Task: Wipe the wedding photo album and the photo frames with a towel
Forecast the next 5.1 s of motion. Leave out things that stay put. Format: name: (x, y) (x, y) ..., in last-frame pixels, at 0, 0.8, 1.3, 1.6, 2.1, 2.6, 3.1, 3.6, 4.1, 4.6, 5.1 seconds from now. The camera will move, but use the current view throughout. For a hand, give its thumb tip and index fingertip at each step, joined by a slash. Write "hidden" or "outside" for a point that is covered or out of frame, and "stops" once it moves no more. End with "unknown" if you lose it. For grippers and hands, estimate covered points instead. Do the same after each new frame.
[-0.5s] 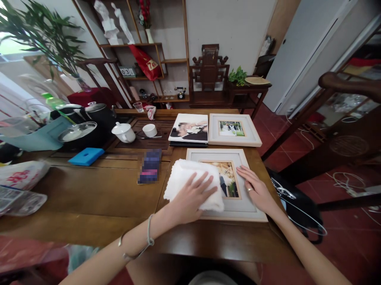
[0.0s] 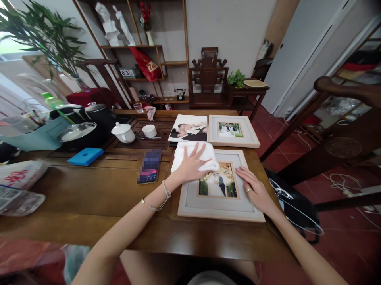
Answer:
white towel: (194, 158) (193, 154) (197, 197) (196, 182) (198, 193) (205, 162) (219, 208) (211, 169) (225, 205) (220, 195) (223, 149)
left hand: (210, 171)/(211, 161) (207, 167)/(210, 150) (211, 226)/(223, 197) (209, 202)/(217, 180) (213, 208)/(218, 185) (219, 177)/(223, 157) (238, 232)/(244, 205) (227, 187)/(230, 168) (246, 228)/(244, 198) (233, 206)/(238, 192) (223, 158)/(239, 155)

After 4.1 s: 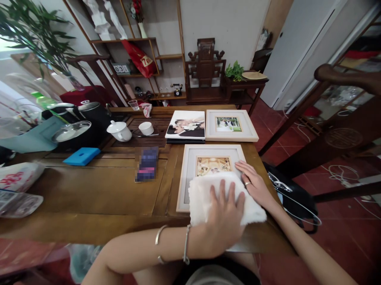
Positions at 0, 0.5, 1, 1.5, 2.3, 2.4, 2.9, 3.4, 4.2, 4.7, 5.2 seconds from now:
white towel: (224, 199) (218, 190) (222, 144) (188, 151) (196, 152) (195, 152) (204, 199) (197, 154) (201, 157) (219, 210) (217, 150)
left hand: (245, 221)/(242, 192) (232, 200)/(237, 187) (222, 153)/(237, 149) (195, 163)/(208, 155) (203, 164)/(207, 146) (204, 163)/(208, 146) (217, 226)/(223, 193) (209, 166)/(212, 149) (213, 172)/(216, 153) (237, 234)/(239, 200) (225, 164)/(234, 149)

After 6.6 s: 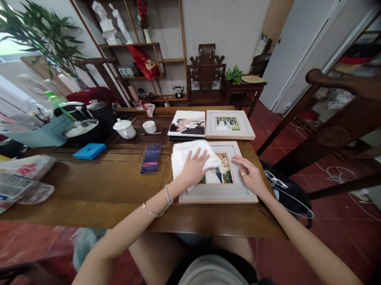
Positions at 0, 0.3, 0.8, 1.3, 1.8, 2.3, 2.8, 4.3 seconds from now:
white towel: (194, 159) (207, 185) (185, 156) (187, 163) (181, 142) (189, 185) (196, 149) (225, 194)
left hand: (206, 169)/(209, 156) (213, 201)/(225, 186) (185, 164)/(199, 150) (187, 180)/(199, 162) (176, 155)/(190, 139) (195, 201)/(204, 178) (204, 161)/(209, 145) (235, 201)/(240, 186)

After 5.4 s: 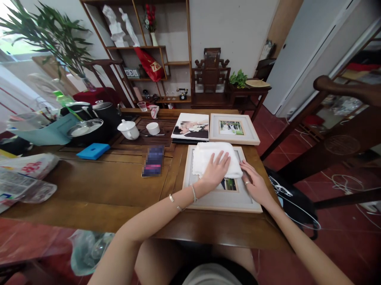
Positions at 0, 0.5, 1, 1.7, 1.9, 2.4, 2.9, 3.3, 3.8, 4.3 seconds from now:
white towel: (216, 160) (201, 203) (202, 153) (197, 156) (191, 167) (215, 172) (220, 198) (192, 161) (192, 174) (197, 172)
left hand: (223, 168)/(231, 161) (213, 208)/(219, 195) (204, 160)/(215, 150) (203, 163)/(214, 158) (195, 177)/(206, 167) (224, 179)/(230, 169) (230, 206)/(237, 194) (195, 167)/(205, 159) (200, 180)/(207, 174) (203, 181)/(211, 176)

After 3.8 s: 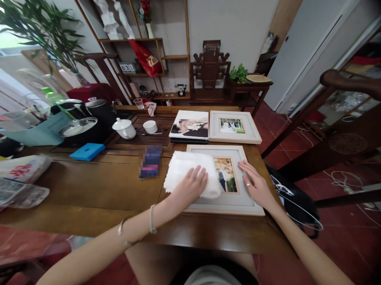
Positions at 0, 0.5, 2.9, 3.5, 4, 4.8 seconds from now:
white towel: (192, 175) (197, 174) (162, 188) (162, 188) (162, 188) (167, 170)
photo frame with golden wedding photo: (218, 176) (218, 176) (257, 125) (234, 128) stops
photo frame with green garden wedding photo: (233, 126) (233, 126) (237, 181) (230, 177) (225, 175) (224, 178)
left hand: (200, 182)/(207, 175) (203, 183)/(211, 177) (218, 208)/(206, 201) unknown
right hand: (244, 175)/(237, 165) (244, 175)/(242, 163) (278, 125)/(277, 125) (248, 126)/(249, 123) unknown

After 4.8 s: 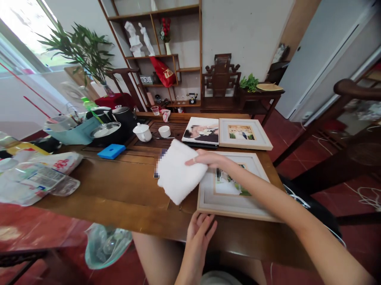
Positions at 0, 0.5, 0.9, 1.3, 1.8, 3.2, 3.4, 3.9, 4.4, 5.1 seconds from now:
white towel: (180, 170) (236, 194) (235, 203) (297, 172) (271, 181) (251, 168) (243, 202) (248, 173) (223, 206) (261, 173)
left hand: (207, 215)/(202, 208) (207, 195)/(205, 192) (204, 198)/(199, 183) (205, 175)/(209, 164) (201, 178)/(212, 165) (205, 176)/(210, 164) (204, 175)/(209, 164) (205, 175)/(209, 164) (203, 172)/(209, 165) (205, 176)/(209, 166)
right hand: (186, 169)/(186, 165) (268, 203)/(251, 176) (250, 201)/(248, 200) (302, 190)/(301, 172) (275, 197)/(261, 179) (245, 182)/(232, 165) (249, 225)/(219, 202) (239, 185)/(228, 168) (206, 210)/(202, 193) (256, 186)/(245, 169)

